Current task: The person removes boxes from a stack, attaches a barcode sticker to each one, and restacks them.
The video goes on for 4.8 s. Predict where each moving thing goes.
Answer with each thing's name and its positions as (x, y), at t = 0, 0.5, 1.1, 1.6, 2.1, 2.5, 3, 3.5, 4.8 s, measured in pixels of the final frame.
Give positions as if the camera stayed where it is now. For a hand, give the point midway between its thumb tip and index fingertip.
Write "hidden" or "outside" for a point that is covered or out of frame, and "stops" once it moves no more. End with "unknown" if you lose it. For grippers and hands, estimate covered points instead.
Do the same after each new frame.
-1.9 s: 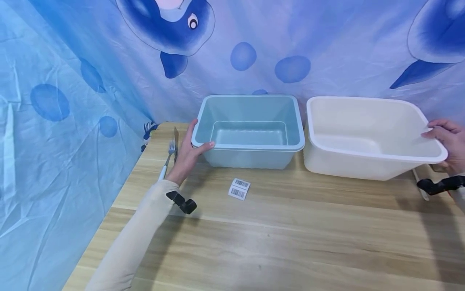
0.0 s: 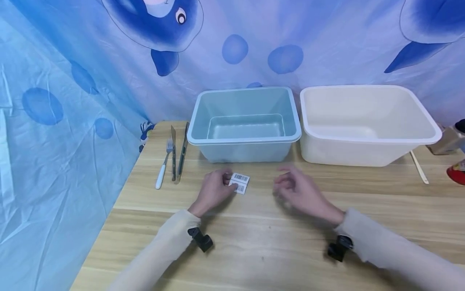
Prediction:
white barcode sticker: (240, 179) (245, 178) (248, 178) (254, 179) (257, 189) (258, 190) (260, 189) (266, 184) (273, 181)
white barcode sticker: (239, 188) (244, 188) (247, 190) (258, 192) (261, 199) (263, 201) (262, 202) (263, 203) (259, 211)
light blue sticker backing paper: (239, 184) (244, 183) (248, 183) (256, 187) (260, 196) (262, 198) (262, 197) (261, 192) (258, 204)
left hand: (230, 181) (234, 180) (238, 180) (249, 180) (253, 183) (253, 189) (255, 196) (254, 199) (245, 203)
right hand: (274, 181) (250, 181) (252, 180) (253, 186) (255, 192) (256, 193) (260, 190) (268, 181) (275, 176)

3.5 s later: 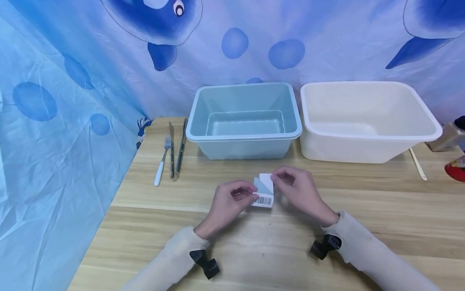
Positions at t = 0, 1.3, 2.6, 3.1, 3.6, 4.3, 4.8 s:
white barcode sticker: (267, 181) (273, 179) (263, 175) (259, 174) (255, 174) (244, 165) (241, 156)
white barcode sticker: (263, 200) (259, 209) stops
light blue sticker backing paper: (262, 190) (258, 201) stops
left hand: (254, 197) (245, 201) (258, 173) (250, 173) (243, 172) (233, 169) (230, 164)
right hand: (269, 179) (276, 174) (261, 180) (261, 178) (261, 176) (250, 169) (246, 164)

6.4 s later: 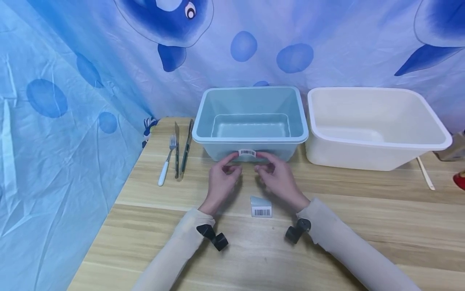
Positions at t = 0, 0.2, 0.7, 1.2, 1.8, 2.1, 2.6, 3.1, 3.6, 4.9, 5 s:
white barcode sticker: (262, 212) (262, 212) (262, 212) (262, 212) (262, 212) (262, 212) (264, 208) (276, 198) (278, 195) (278, 203) (277, 204)
light blue sticker backing paper: (261, 205) (261, 205) (261, 205) (261, 205) (261, 205) (262, 206) (265, 207) (280, 197) stops
left hand: (236, 162) (236, 162) (242, 160) (242, 161) (245, 183) (246, 208) (258, 208) (271, 198) (278, 197) (277, 194) (275, 194)
right hand: (253, 162) (255, 162) (247, 161) (246, 160) (262, 182) (269, 204) (266, 211) (280, 198) (278, 196) (279, 206) (278, 207)

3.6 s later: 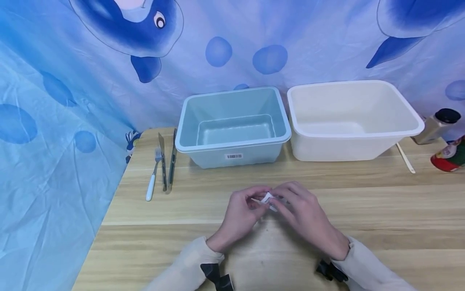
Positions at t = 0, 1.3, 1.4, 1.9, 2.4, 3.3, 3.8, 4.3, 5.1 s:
white barcode sticker: (267, 198) (268, 206) (267, 207) (265, 212) (265, 212) (283, 210) (286, 196) (298, 187) (341, 161)
light blue sticker backing paper: (270, 202) (271, 198) (270, 199) (267, 197) (260, 198) stops
left hand: (267, 200) (266, 197) (265, 197) (258, 192) (253, 193) (278, 214) (274, 199) (287, 186) (326, 165)
right hand: (267, 200) (268, 209) (267, 211) (267, 221) (268, 221) (284, 213) (297, 193) (307, 188) (349, 167)

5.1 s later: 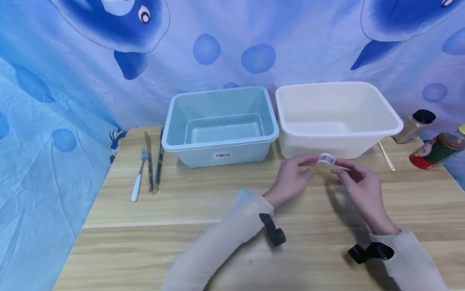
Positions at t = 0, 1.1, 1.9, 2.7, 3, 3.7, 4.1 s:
white barcode sticker: (327, 159) (330, 150) stops
left hand: (313, 164) (317, 158) (317, 161) (322, 159) (320, 159) (295, 172) unknown
right hand: (334, 166) (336, 156) (336, 159) (327, 152) (326, 154) (350, 141) unknown

